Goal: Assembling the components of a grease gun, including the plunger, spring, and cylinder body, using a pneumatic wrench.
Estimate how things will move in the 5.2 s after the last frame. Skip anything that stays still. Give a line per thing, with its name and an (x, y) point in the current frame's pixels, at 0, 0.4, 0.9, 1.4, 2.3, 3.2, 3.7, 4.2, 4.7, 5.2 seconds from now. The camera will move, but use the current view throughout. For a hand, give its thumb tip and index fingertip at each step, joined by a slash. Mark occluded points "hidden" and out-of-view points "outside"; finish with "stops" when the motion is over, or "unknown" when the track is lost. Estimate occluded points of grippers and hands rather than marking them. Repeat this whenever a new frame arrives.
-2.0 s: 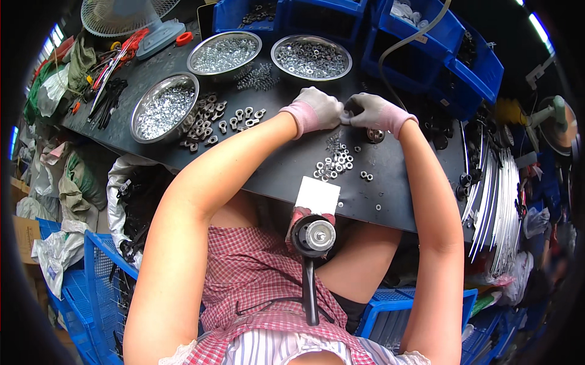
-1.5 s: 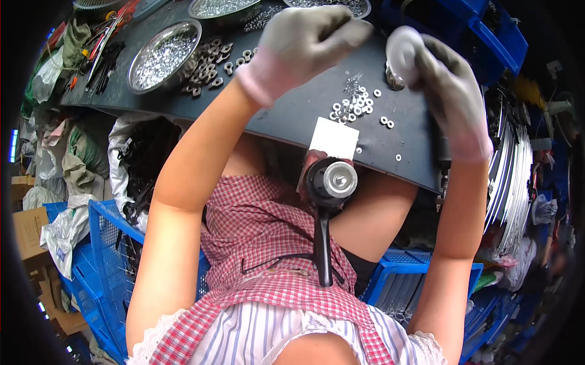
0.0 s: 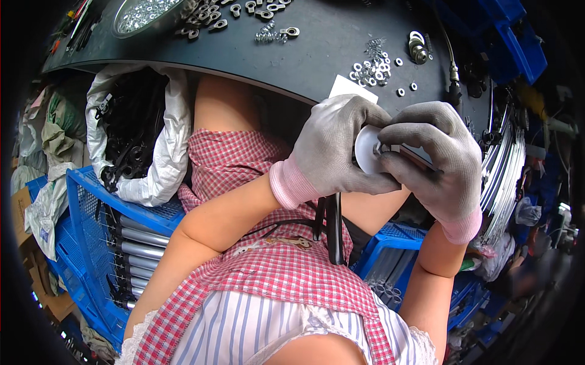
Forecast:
black gun handle with plunger rod: (335, 205) (332, 207) (330, 209) (342, 166) (345, 166) (350, 162) (351, 166) (344, 163) (342, 161) (333, 205)
left hand: (394, 179)/(383, 128) (398, 187)/(386, 130) (394, 185)/(387, 127) (373, 175)/(376, 112) (385, 179)/(385, 118) (385, 177)/(384, 120) (385, 180)/(381, 103) (364, 168)/(368, 100) (363, 170)/(366, 106) (363, 152)/(373, 133)
right hand: (388, 158)/(392, 136) (385, 162)/(389, 141) (386, 164)/(395, 148) (412, 165)/(407, 101) (408, 189)/(400, 111) (350, 195)/(387, 149) (365, 178)/(408, 132) (460, 180)/(401, 116) (465, 182)/(416, 126) (383, 157)/(384, 137)

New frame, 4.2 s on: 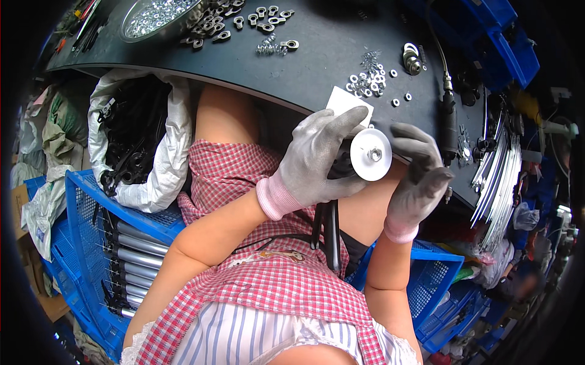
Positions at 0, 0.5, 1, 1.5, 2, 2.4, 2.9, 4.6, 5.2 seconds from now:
white plastic plunger disc: (370, 154) (369, 152) (367, 153) (372, 153) (372, 155) (373, 154) (377, 156) (543, 259) hidden
black gun handle with plunger rod: (340, 170) (339, 168) (331, 211) (346, 169) (348, 169) (350, 169) (333, 211) (516, 245) (322, 123)
left hand: (360, 176)/(363, 109) (360, 177)/(361, 114) (359, 160)/(368, 141) (372, 183)/(379, 114) (373, 189)/(383, 144) (379, 185)/(385, 131) (360, 166)/(368, 139) (349, 203)/(352, 204) (296, 137)/(302, 118)
right hand: (453, 180)/(395, 124) (458, 181)/(409, 133) (378, 163)/(378, 143) (386, 163)/(388, 145) (383, 163)/(391, 157) (390, 165)/(396, 157) (453, 173)/(404, 131) (482, 241)/(484, 241) (372, 252)/(380, 244)

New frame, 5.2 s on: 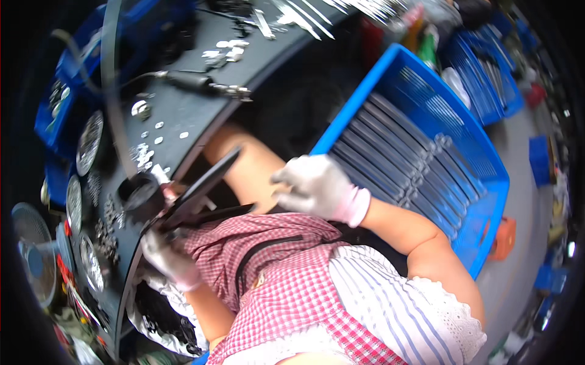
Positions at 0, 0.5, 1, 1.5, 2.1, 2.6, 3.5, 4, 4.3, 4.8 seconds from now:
white plastic plunger disc: hidden hidden (127, 26) outside outside hidden hidden hidden hidden hidden
black gun handle with plunger rod: (160, 208) (143, 265) (166, 245) (193, 230) (190, 244) (156, 192) (162, 220) (110, 333) (163, 364) (168, 314)
silver cylinder tube: hidden hidden (412, 113) outside outside (177, 45) (190, 87) (78, 326) (110, 363) (73, 247)
left hand: (160, 230)/(154, 221) (153, 289)/(135, 280) (154, 266)/(167, 260) (172, 252)/(181, 239) (176, 268)/(179, 256) (146, 215)/(147, 199) (157, 187)/(117, 160) (104, 329)/(96, 327) outside (144, 303)/(120, 307)
right hand: (286, 193)/(286, 179) (398, 133)/(407, 121) (413, 129)/(417, 123) outside outside (181, 52)/(165, 42) (184, 148)/(187, 147) (315, 137)/(313, 136) (303, 153)/(300, 148) (305, 140)/(303, 132)

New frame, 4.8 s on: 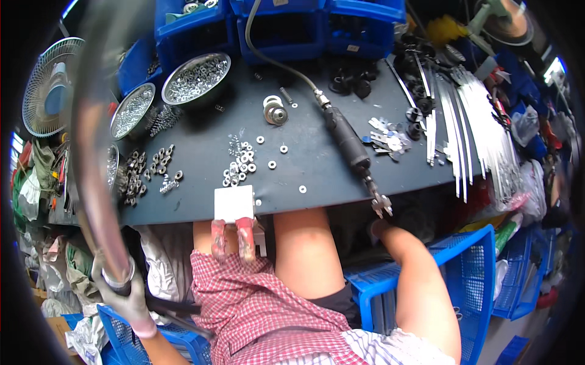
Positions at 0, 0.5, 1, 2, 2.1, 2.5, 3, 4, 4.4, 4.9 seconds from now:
black gun handle with plunger rod: (146, 299) (172, 290) (146, 275) (146, 254) (146, 258) (141, 278) (87, 301) outside outside outside
silver cylinder tube: (93, 155) (304, 233) (289, 289) (279, 287) (270, 285) (265, 254) (112, 221) outside outside outside
black ribbed end cap: hidden (442, 193) (441, 218) (424, 237) (424, 232) (476, 206) (323, 117) outside outside outside
left hand: (129, 271)/(100, 252) (181, 279)/(162, 256) (161, 279)/(147, 248) (159, 278)/(163, 228) (158, 278)/(162, 228) (161, 286)/(162, 233) unknown
right hand: (366, 235)/(368, 225) (464, 230)/(442, 203) (427, 290)/(451, 219) (449, 269)/(409, 227) (459, 261)/(398, 230) (456, 257)/(445, 233) (267, 190)/(264, 111) (175, 328)/(159, 335) (174, 290)/(161, 295) (182, 274)/(172, 277)

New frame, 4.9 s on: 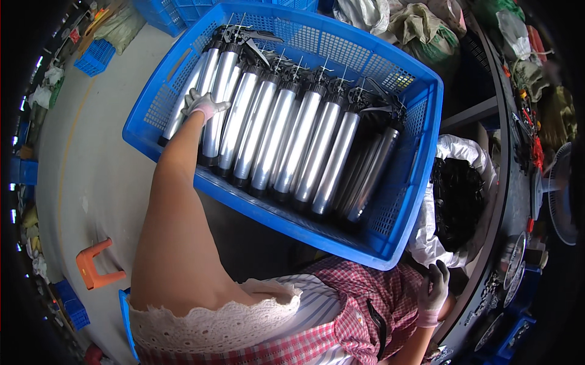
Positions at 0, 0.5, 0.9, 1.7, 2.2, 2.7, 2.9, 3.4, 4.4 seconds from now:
black gun handle frame: hidden hidden hidden (481, 297) (481, 278) (487, 287) (490, 306) (494, 323) (492, 322)
small metal push plate: hidden hidden hidden hidden hidden (471, 301) (476, 309) (474, 326) (471, 327)
left hand: (227, 103)/(208, 91) (267, 74)/(251, 46) (451, 220)/(456, 213) (476, 295)/(475, 284) (472, 284)/(479, 268) (471, 293)/(475, 292) (472, 311)/(475, 315) (477, 325)/(480, 328) (478, 324)/(481, 323)
right hand: (428, 277)/(433, 265) (416, 319)/(426, 309) (403, 331)/(413, 328) (452, 309)/(469, 299) (467, 318)/(465, 314) (472, 303)/(471, 303) (477, 311)/(473, 311) (476, 329)/(474, 325) (475, 329)/(476, 328)

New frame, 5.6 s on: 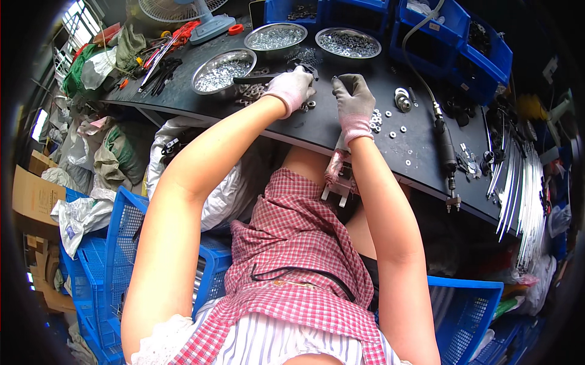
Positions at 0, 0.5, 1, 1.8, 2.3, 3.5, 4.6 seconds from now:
black gun handle frame: (294, 73) (280, 127) (402, 119) (410, 124) (380, 132) (332, 105) (323, 111)
small coil spring: (335, 79) (352, 126) (418, 165) (419, 149) (372, 163) (335, 125) hidden
small metal push plate: hidden hidden (424, 178) (424, 156) hidden hidden hidden
left hand: (312, 89)/(305, 87) (266, 118)/(291, 118) (397, 157)/(405, 131) (400, 161)/(413, 135) (358, 153)/(368, 143) (323, 128)/(335, 121) (335, 146)/(328, 117)
right hand: (333, 81)/(339, 80) (361, 120)/(363, 118) (424, 178)/(423, 162) (426, 156)/(421, 145) (395, 169)/(400, 164) (414, 119)/(408, 110) (353, 134)/(381, 93)

